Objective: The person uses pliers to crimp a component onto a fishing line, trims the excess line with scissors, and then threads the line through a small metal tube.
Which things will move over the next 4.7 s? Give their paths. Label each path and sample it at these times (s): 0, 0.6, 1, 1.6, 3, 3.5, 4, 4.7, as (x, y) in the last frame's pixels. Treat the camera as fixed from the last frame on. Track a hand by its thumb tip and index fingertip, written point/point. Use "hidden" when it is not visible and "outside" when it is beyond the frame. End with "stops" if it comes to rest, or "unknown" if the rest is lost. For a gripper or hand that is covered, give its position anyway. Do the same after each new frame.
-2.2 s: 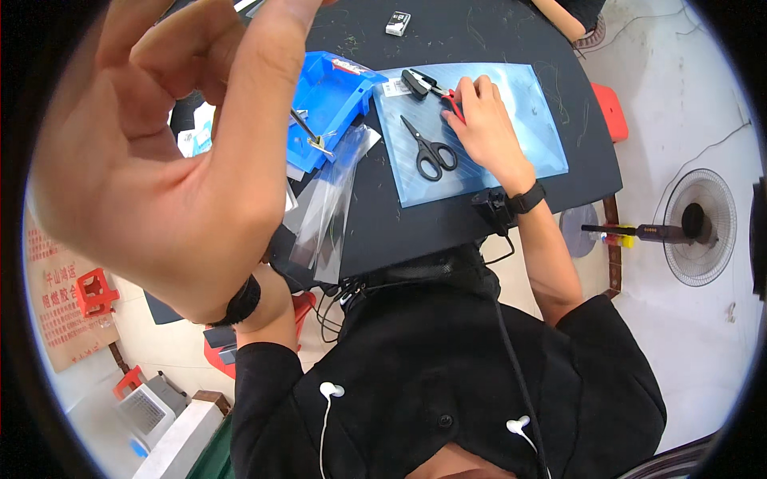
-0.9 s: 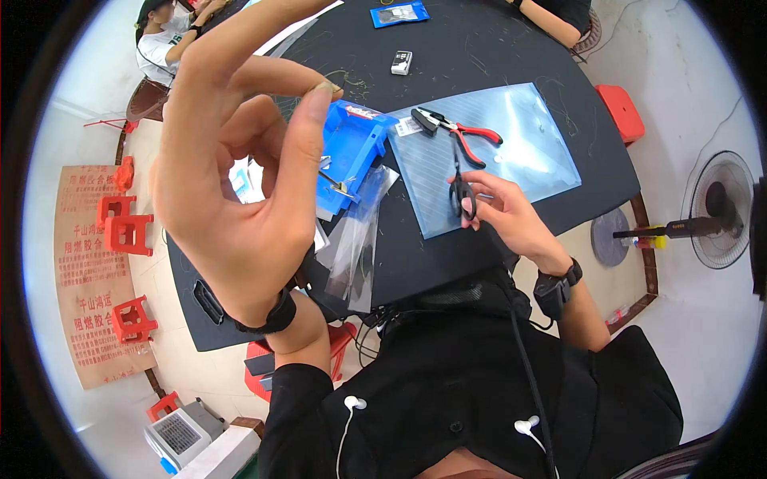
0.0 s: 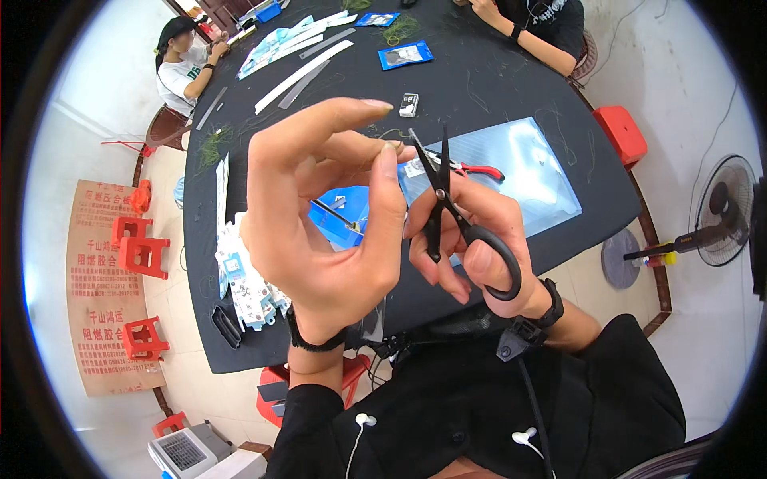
black scissors: (446, 204) (438, 213) (437, 217) (440, 224) (448, 223) (449, 224) (455, 226) (455, 228)
green fishing line with small fitting: (397, 139) (413, 160) (418, 161) (420, 163) hidden hidden hidden hidden
left hand: (385, 152)/(344, 91) (401, 173)/(380, 135) (403, 173)/(391, 134) (414, 174)/(395, 133) (434, 183)/(413, 146) (436, 183)/(410, 141) (436, 194)/(425, 159) (430, 202)/(445, 141)
right hand: (477, 249)/(413, 227) (419, 263)/(395, 178) (408, 259)/(397, 188) (406, 261)/(412, 200) (411, 255)/(417, 206) (412, 257)/(421, 211) stops

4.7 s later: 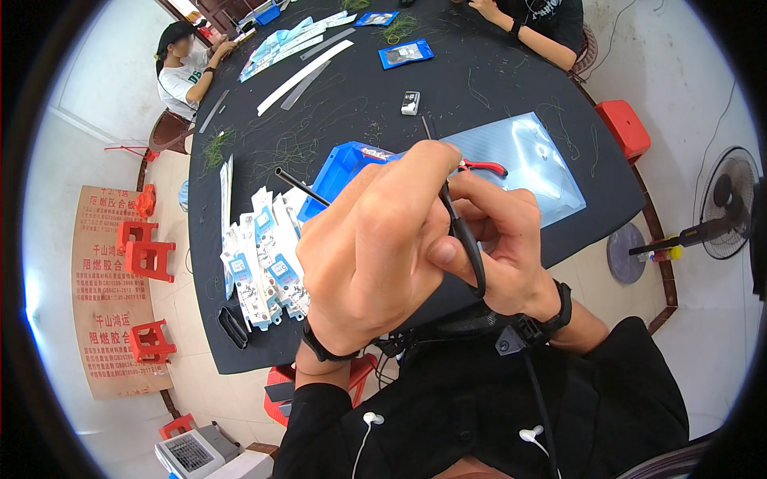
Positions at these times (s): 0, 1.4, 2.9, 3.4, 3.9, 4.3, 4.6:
black scissors: (453, 218) (452, 210) (461, 203) (462, 204) stops
left hand: (431, 197)/(442, 133) (441, 176)/(421, 136) (430, 169)/(406, 124) (440, 173)/(418, 128) (448, 178)/(428, 132) (454, 183)/(432, 139) (462, 185)/(438, 142)
right hand: (417, 252)/(425, 204) (418, 248)/(429, 202) (440, 235)/(428, 213) (434, 236)/(425, 206) (429, 236)/(428, 211) (437, 234)/(431, 217) (437, 231)/(431, 217)

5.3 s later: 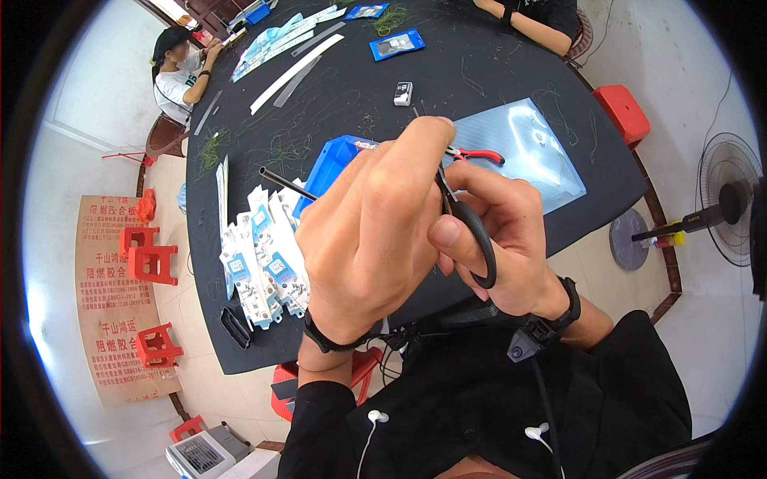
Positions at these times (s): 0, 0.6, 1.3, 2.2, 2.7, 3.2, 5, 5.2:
black scissors: (453, 201) (458, 202) (543, 147) (548, 151) (545, 161) (542, 152) (454, 200) (454, 198)
green fishing line with small fitting: hidden hidden (426, 153) (438, 164) (440, 166) (428, 161) hidden hidden
left hand: (441, 168)/(428, 130) (451, 176)/(430, 135) (418, 159)/(359, 98) (427, 173)/(365, 101) (427, 176)/(370, 101) (419, 164)/(371, 103) (430, 181)/(420, 155) (426, 173)/(422, 153)
right hand: (420, 225)/(421, 212) (427, 221)/(428, 211) (455, 161)/(498, 124) (454, 165)/(498, 134) (451, 174)/(492, 136) (468, 163)/(492, 132) (407, 236)/(421, 228) (409, 233)/(429, 229)

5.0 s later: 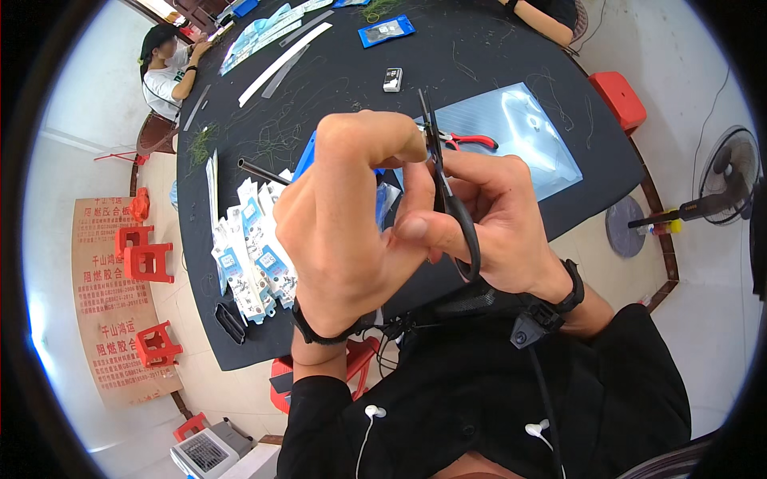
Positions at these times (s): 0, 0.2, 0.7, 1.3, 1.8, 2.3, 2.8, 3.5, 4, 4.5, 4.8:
black scissors: (443, 186) (443, 184) (471, 164) (544, 126) (542, 127) (472, 170) (451, 187) (449, 184) (448, 182) (539, 125) (530, 124)
green fishing line with small fitting: hidden hidden (408, 121) (420, 130) (428, 138) (420, 134) (425, 137) (425, 137) (419, 134) stops
left hand: (418, 166)/(404, 138) (413, 158)/(406, 136) (402, 132)/(369, 113) (407, 136)/(372, 113) (411, 146)/(372, 114) (408, 142)/(363, 112) (410, 143)/(366, 110) (412, 142)/(369, 112) (405, 138)/(364, 104) stops
right hand: (394, 225)/(410, 216) (396, 222)/(419, 217) (424, 182)/(434, 186) (446, 144)/(476, 96) (446, 136)/(481, 94) (441, 209)/(442, 202) (415, 238)/(430, 218) (406, 235)/(428, 218) (406, 228)/(430, 218) (445, 141)/(474, 104) (435, 139)/(469, 109)

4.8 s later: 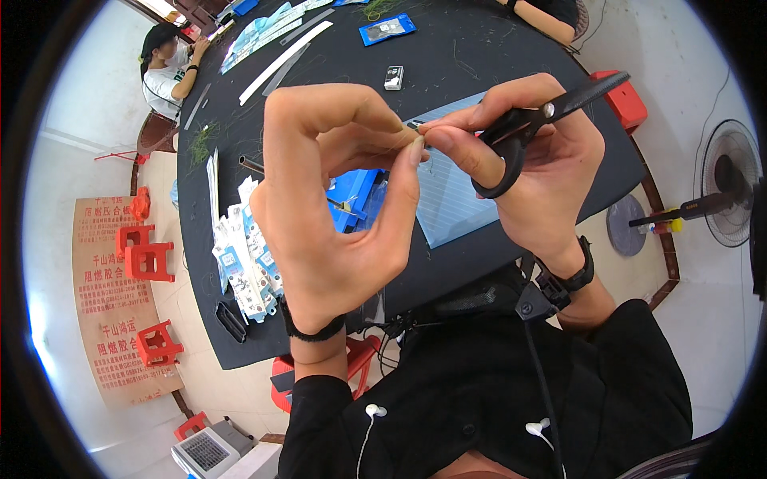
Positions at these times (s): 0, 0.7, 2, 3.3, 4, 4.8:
black scissors: (533, 122) (529, 116) (527, 117) (507, 162) (505, 137) (539, 182)
green fishing line with small fitting: (422, 135) (423, 154) (393, 128) (384, 143) (431, 184) (437, 168)
left hand: (407, 142)/(363, 101) (405, 161)/(340, 102) (359, 134)/(307, 86) (348, 127)/(303, 65) (398, 193)/(402, 172) (395, 184)/(418, 155)
right hand: (437, 137)/(472, 107) (434, 146)/(469, 109) (451, 144)/(469, 112) (425, 192)/(454, 153) (440, 193)/(446, 150) (444, 183)/(480, 148)

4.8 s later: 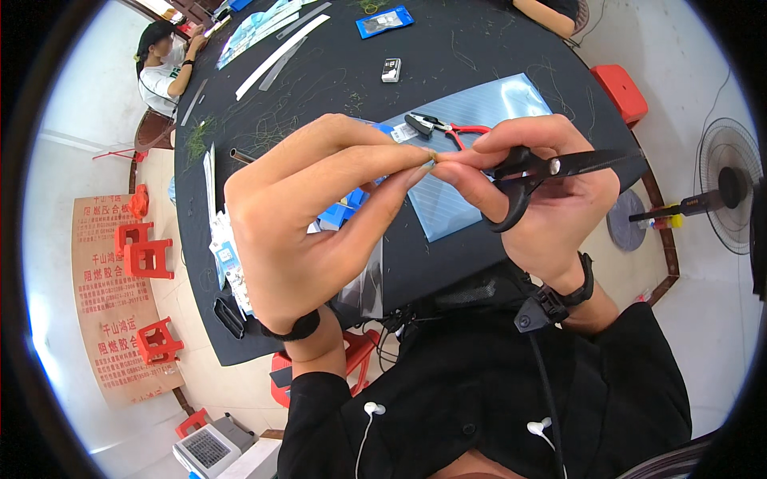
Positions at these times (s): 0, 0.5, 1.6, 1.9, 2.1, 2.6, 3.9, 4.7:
black scissors: (539, 172) (532, 139) (542, 194) (535, 189) (542, 174) (555, 134) (545, 146) (551, 154)
green fishing line with small fitting: (434, 158) (436, 167) (423, 151) (425, 156) (428, 156) (443, 136) (421, 119) (427, 120)
left hand: (390, 175)/(414, 145) (387, 163)/(396, 132) (392, 161)/(390, 141) (397, 169)/(396, 150) (400, 168)/(398, 146) (406, 163)/(412, 139) (388, 134)/(397, 120) (401, 141)/(405, 131)
right hand: (442, 173)/(478, 137) (440, 178)/(470, 133) (450, 170)/(482, 138) (442, 169)/(479, 139) (440, 165)/(484, 135) (456, 139)/(496, 112) (446, 141)/(488, 113) (443, 133)/(493, 101)

